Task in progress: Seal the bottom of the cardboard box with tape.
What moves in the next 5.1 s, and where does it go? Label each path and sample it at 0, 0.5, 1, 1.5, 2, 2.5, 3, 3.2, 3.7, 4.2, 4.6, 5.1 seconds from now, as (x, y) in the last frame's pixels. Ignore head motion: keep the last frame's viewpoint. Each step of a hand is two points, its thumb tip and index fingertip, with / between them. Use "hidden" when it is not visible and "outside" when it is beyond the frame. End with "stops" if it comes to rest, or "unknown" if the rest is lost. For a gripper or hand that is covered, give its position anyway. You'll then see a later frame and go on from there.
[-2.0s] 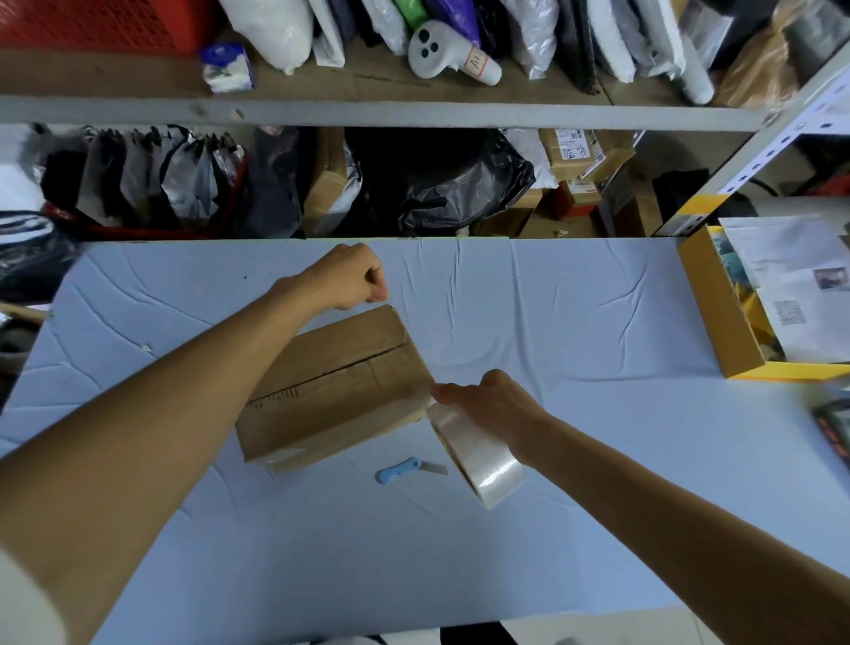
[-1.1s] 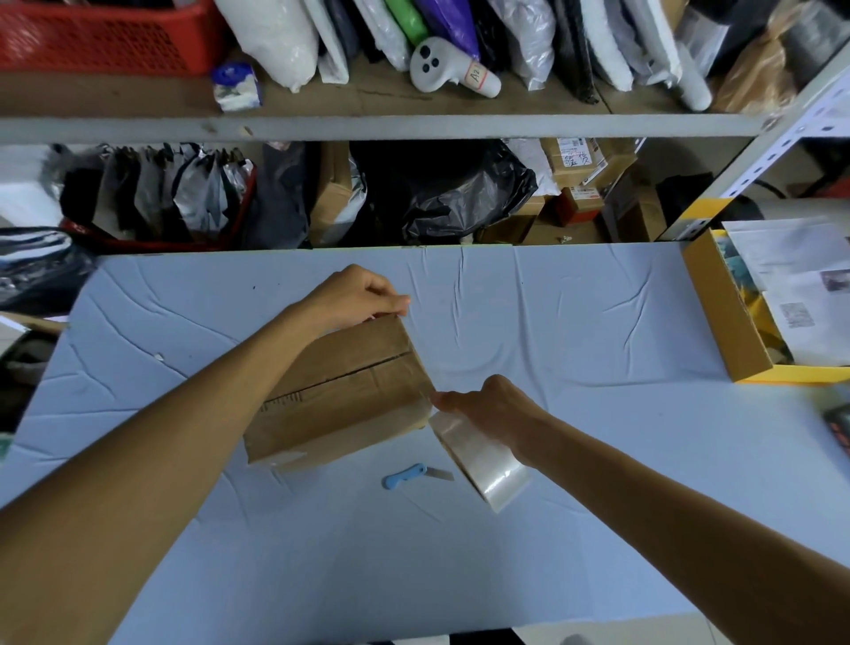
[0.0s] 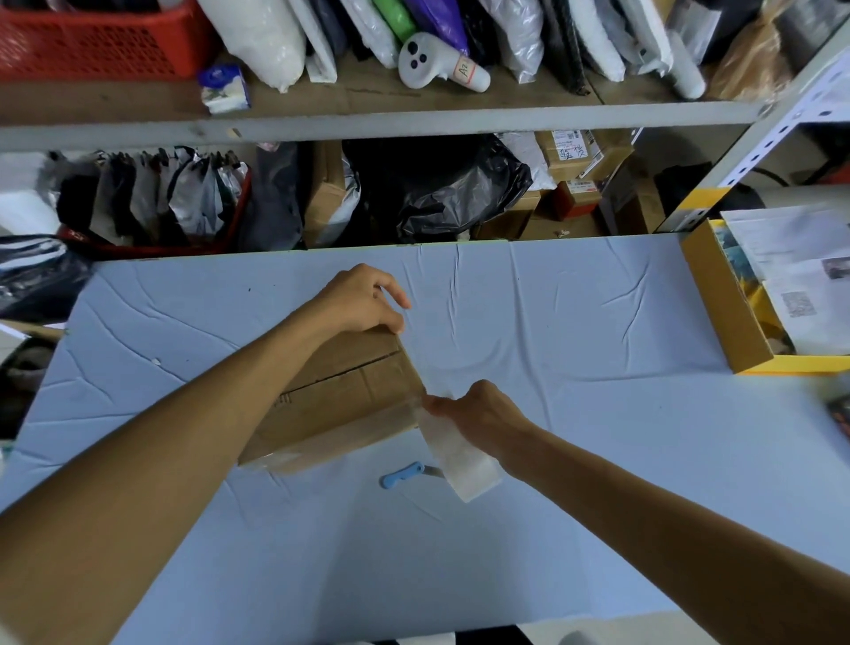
brown cardboard box: (332, 399) (329, 401) (325, 401) (317, 385) (318, 384) (319, 378) (317, 385) stops
roll of clear packing tape: (460, 451) (465, 453) (459, 447) (445, 412) (453, 414) (463, 419) (468, 418) (484, 432) (473, 427) (474, 428) (478, 424) (481, 422)
left hand: (404, 329)/(410, 311) (419, 337)/(419, 326) (408, 344)/(414, 347) (415, 345)/(420, 351) (413, 339)/(420, 352) (413, 337)/(420, 346) (411, 340)/(418, 339) (409, 342)/(416, 341) (413, 345)/(420, 344) (407, 300)/(419, 293) (420, 464)/(418, 450) (429, 480)/(413, 471)
right hand: (423, 389)/(450, 409) (422, 392)/(450, 412) (422, 391)/(453, 414) (423, 385)/(437, 377) (427, 374)/(451, 396) (431, 382)/(471, 395) (435, 378)/(466, 397) (435, 379)/(482, 395) (433, 377)/(473, 390) (435, 378)/(471, 390) (437, 377)/(473, 388) (437, 373)/(477, 380)

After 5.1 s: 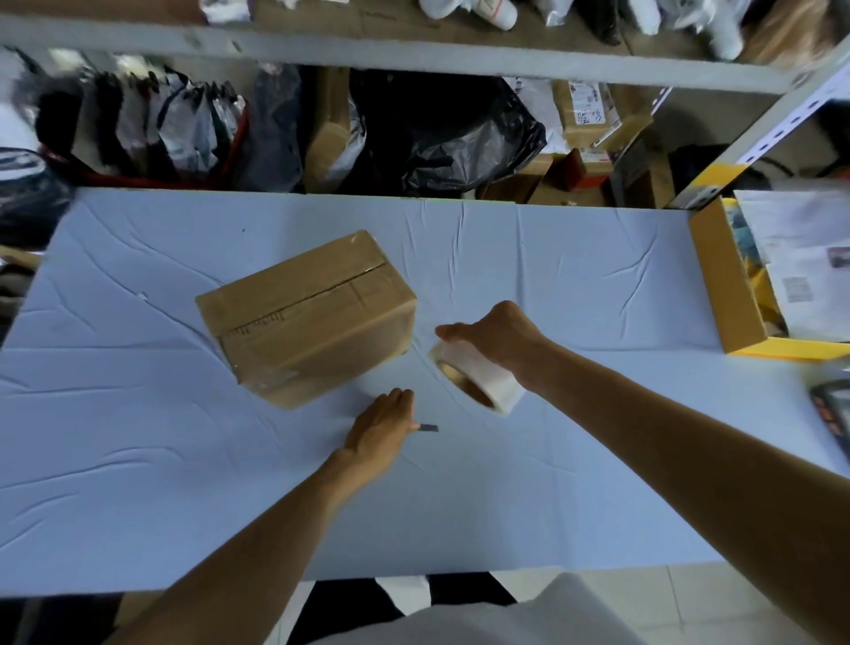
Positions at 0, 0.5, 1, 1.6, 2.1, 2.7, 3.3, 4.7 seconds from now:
roll of clear packing tape: (477, 375) (478, 376) (483, 372) (476, 370) (468, 365) (484, 363) (486, 366) (503, 371)
small blue utility knife: (414, 427) (408, 384) (398, 323) (408, 319) (413, 314) (391, 324) stops
left hand: (417, 434)/(403, 423) (385, 323)/(376, 336) (406, 318)/(393, 325) (414, 313)/(403, 322) (414, 310)/(405, 319) (408, 302)/(396, 322) (418, 303)/(399, 312) (411, 295)/(399, 321)
right hand: (437, 322)/(476, 335) (435, 326)/(476, 335) (438, 323)/(477, 332) (430, 325)/(473, 329) (414, 327)/(466, 326) (433, 325)/(477, 337) (441, 317)/(477, 327) (457, 330)/(456, 326)

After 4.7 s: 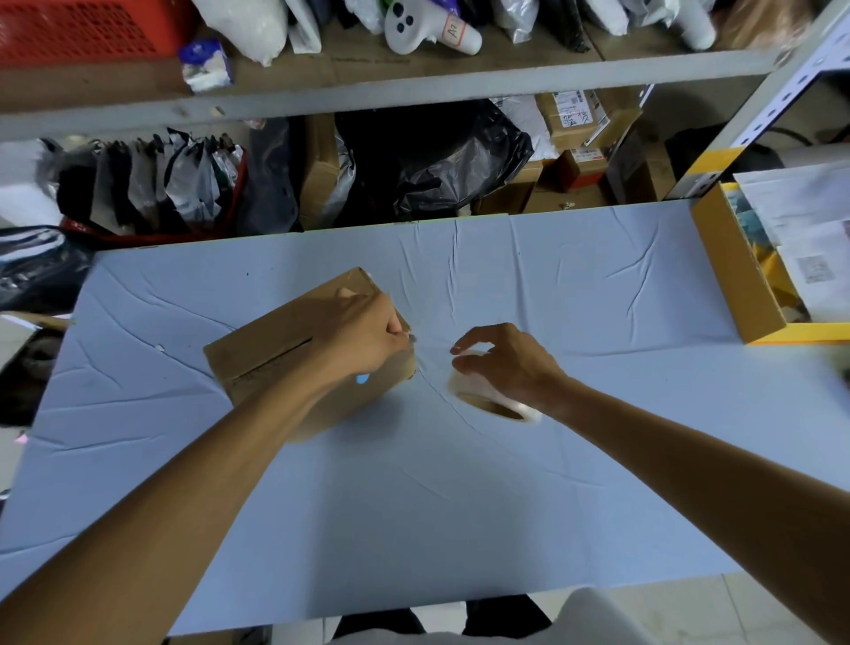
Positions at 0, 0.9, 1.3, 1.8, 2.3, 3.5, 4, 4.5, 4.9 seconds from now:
roll of clear packing tape: (494, 396) (523, 390) (493, 388) (491, 412) stops
small blue utility knife: (376, 363) (376, 361) (367, 358) (402, 375) (424, 416) (399, 450) stops
left hand: (402, 325)/(390, 354) (405, 334)/(396, 351) (407, 335)/(388, 347) (410, 370)/(399, 375) (429, 416)/(416, 419) (397, 296)/(407, 280) (401, 312)/(414, 318) (412, 333)/(405, 328) (401, 345)/(404, 313)
right hand: (452, 354)/(451, 351) (490, 355)/(486, 339) (466, 386)/(483, 369) (454, 437)/(475, 401) (455, 443)/(472, 410) (422, 327)/(418, 324) (411, 337)/(417, 349) (413, 359)/(411, 350) (415, 336)/(418, 326)

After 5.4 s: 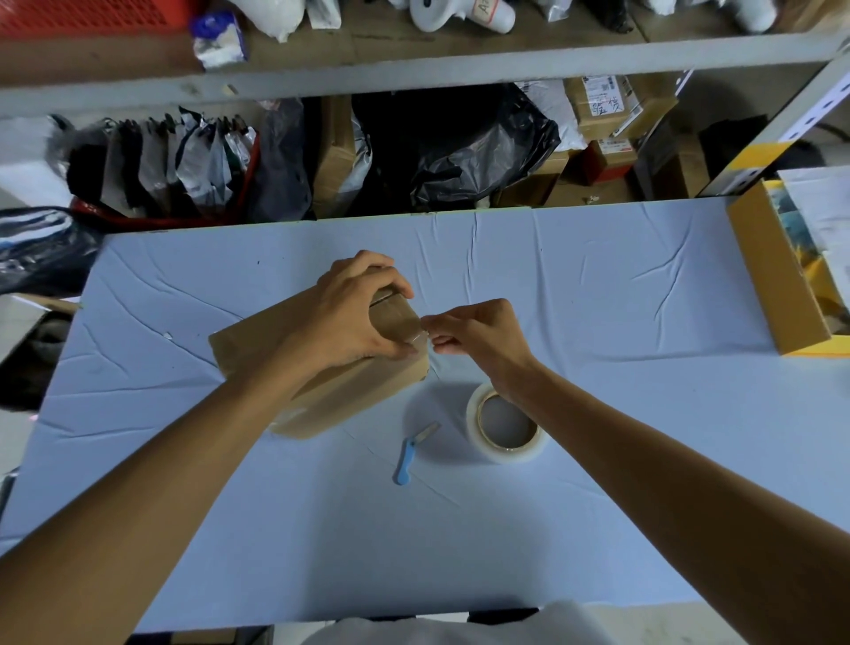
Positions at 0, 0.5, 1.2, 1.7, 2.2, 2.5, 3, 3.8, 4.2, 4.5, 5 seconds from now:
brown cardboard box: (320, 352) (321, 355) (320, 355) (320, 353) (321, 356) (324, 360) (323, 356) (302, 313) (301, 282) (300, 300) (313, 317)
left hand: (419, 352)/(413, 294) (421, 360)/(414, 295) (421, 358)/(414, 295) (420, 354)/(412, 304) (419, 361)/(384, 265) (420, 359)/(386, 270) (292, 287)/(278, 314) (256, 309)/(241, 293) (259, 330)/(222, 289) (250, 307)/(217, 273) (269, 355)/(234, 313)
right hand: (428, 324)/(426, 330) (430, 330)/(428, 322) (421, 329)/(437, 341) (435, 335)/(427, 341) (426, 331)/(432, 332) (432, 339)/(424, 333) (409, 330)/(427, 328) (362, 305)/(402, 282) (364, 298)/(397, 274) (366, 294)/(395, 263) (367, 325)/(395, 300)

